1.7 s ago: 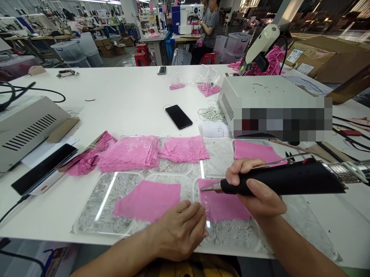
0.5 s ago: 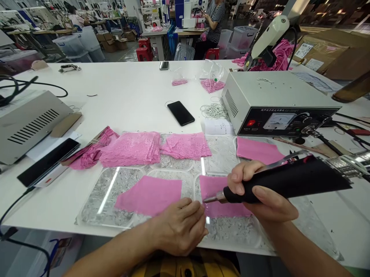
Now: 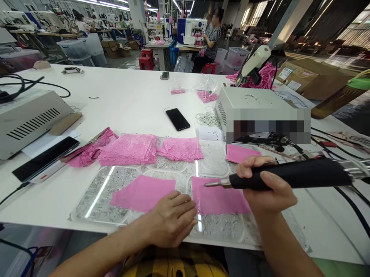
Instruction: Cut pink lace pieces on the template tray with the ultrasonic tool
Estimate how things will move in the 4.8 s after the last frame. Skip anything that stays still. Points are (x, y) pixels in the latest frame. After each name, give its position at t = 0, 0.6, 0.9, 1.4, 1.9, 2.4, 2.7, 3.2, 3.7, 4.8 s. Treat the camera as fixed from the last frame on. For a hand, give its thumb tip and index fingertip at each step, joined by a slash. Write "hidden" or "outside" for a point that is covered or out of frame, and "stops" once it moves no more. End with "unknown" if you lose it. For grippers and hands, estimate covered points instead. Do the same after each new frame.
black ultrasonic hand tool: (292, 175) (292, 178) (282, 175) (292, 175) (313, 176) (315, 177) (307, 177) (290, 177) (287, 176) (322, 171)
left hand: (195, 217)/(199, 213) (197, 189)/(202, 188) (200, 194)/(204, 188) (205, 202)/(207, 188) (207, 204)/(212, 189) (203, 202)/(211, 187) (207, 206)/(213, 191) (208, 207)/(212, 191) (205, 207)/(211, 190) (204, 205)/(212, 190)
right hand: (262, 173)/(259, 167) (259, 173)/(256, 167) (252, 172)/(251, 166) (260, 169)/(258, 163) (279, 170)/(278, 164) (280, 171)/(279, 165) (273, 171)/(272, 165) (259, 172)/(258, 165) (257, 169)/(256, 166) (285, 166)/(285, 164)

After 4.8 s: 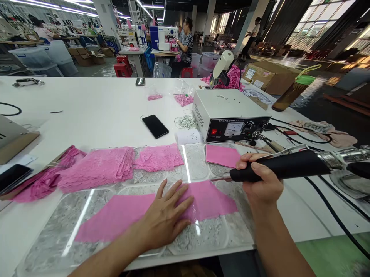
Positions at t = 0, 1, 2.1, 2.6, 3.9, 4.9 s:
black ultrasonic hand tool: (280, 167) (302, 171) (301, 188) (328, 198) (358, 222) outside
left hand: (187, 218)/(193, 199) (185, 214)/(194, 198) (185, 214)/(194, 198) (185, 215)/(194, 197) (185, 217)/(195, 199) (212, 246)/(213, 238)
right hand: (252, 165)/(252, 163) (269, 168)/(267, 164) (271, 183)/(269, 177) (293, 191)/(289, 184) (316, 210)/(311, 202) outside

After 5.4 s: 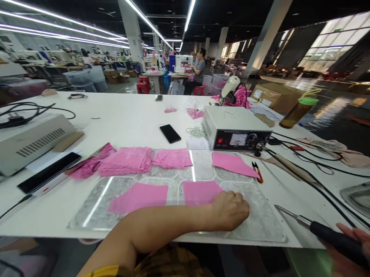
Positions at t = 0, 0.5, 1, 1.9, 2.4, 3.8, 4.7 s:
black ultrasonic hand tool: (326, 234) (281, 226) stops
pink lined lace panel: (203, 192) (181, 188) (158, 193) (143, 207) (137, 147) hidden hidden
pink lined lace panel: (142, 198) (142, 198) (142, 198) (141, 211) (133, 150) hidden hidden
sheer pink lace piece: hidden hidden hidden hidden hidden (166, 160) (138, 205)
left hand: (237, 211)/(239, 209) (169, 166)/(170, 168) (134, 182)/(134, 185) (113, 214)/(115, 215) (105, 148)/(108, 149) (156, 160)/(161, 160) (127, 202)/(126, 206)

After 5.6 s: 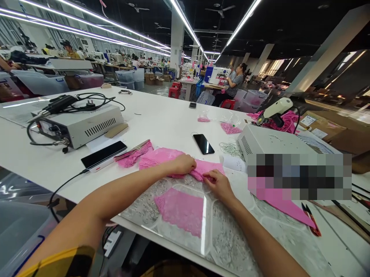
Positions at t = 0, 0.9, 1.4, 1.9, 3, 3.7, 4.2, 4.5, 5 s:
sheer pink lace piece: (181, 210) (181, 210) (181, 210) (181, 210) (181, 210) (195, 217) (209, 203) stops
sheer pink lace piece: (202, 172) (202, 170) (200, 170) (201, 171) (250, 228) stops
left hand: (196, 171)/(196, 166) (192, 166)/(190, 167) (196, 166)/(194, 163) (189, 174)/(190, 177) (229, 234)/(226, 231) (184, 211)/(194, 201) (230, 188)/(231, 190) (261, 190)/(261, 184) (262, 186)/(259, 182)
right hand: (205, 177)/(202, 177) (206, 177)/(202, 176) (205, 174)/(204, 170) (204, 162)/(204, 165) (285, 245)/(286, 252) (292, 247)/(287, 241) (272, 195)/(267, 192) (271, 197)/(267, 198) (274, 195)/(269, 196)

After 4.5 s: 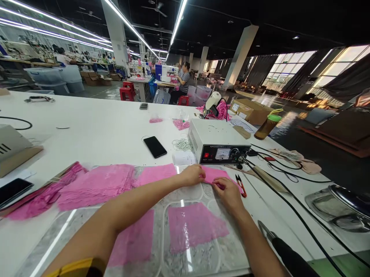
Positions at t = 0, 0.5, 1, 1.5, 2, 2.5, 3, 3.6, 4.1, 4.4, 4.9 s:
plain pink fabric piece: (214, 175) (215, 176) (214, 176) (197, 218) (201, 223) (192, 219) (192, 221) (193, 226) stops
plain pink fabric piece: hidden hidden (214, 178) (197, 220) (202, 226) (192, 221) (193, 223) (194, 229) stops
left hand: (207, 180)/(207, 174) (207, 176)/(206, 172) (209, 169)/(207, 171) (183, 235)/(180, 242) (189, 242)/(183, 249) (218, 231)/(216, 231) (220, 228)/(220, 234) (217, 225)/(216, 235) (216, 225)/(215, 235) (215, 224)/(216, 235) (215, 223)/(217, 232)
right hand: (214, 184)/(212, 185) (216, 181)/(213, 183) (223, 180)/(219, 178) (223, 224)/(212, 221) (241, 227)/(234, 223) (237, 228)/(236, 233) (240, 229)/(236, 230) (234, 230)/(233, 230) (230, 227)/(229, 230) (231, 228)/(229, 234) (230, 225)/(227, 231)

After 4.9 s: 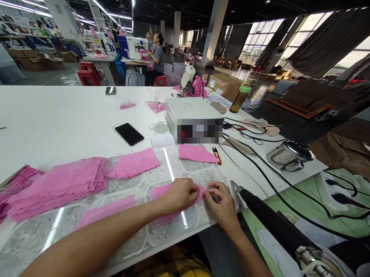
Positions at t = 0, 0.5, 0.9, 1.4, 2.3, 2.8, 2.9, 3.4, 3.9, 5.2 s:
plain pink fabric piece: (172, 200) (173, 205) (174, 205) (176, 205) (112, 226) (107, 233) stops
left hand: (193, 192)/(195, 199) (197, 190)/(201, 194) (195, 190)/(200, 196) (194, 189)/(199, 194) (96, 215)/(89, 222) (66, 251)/(72, 253) (62, 256)/(68, 260) (54, 269)/(66, 265) (69, 243)/(87, 230) (126, 204)/(124, 210)
right hand: (205, 191)/(204, 196) (204, 192)/(202, 194) (204, 192)/(202, 193) (207, 190)/(206, 195) (144, 227)/(139, 218) (147, 204)/(146, 203) (147, 204)/(146, 206) (145, 202)/(144, 206) (136, 204)/(134, 210) (138, 214)/(137, 221)

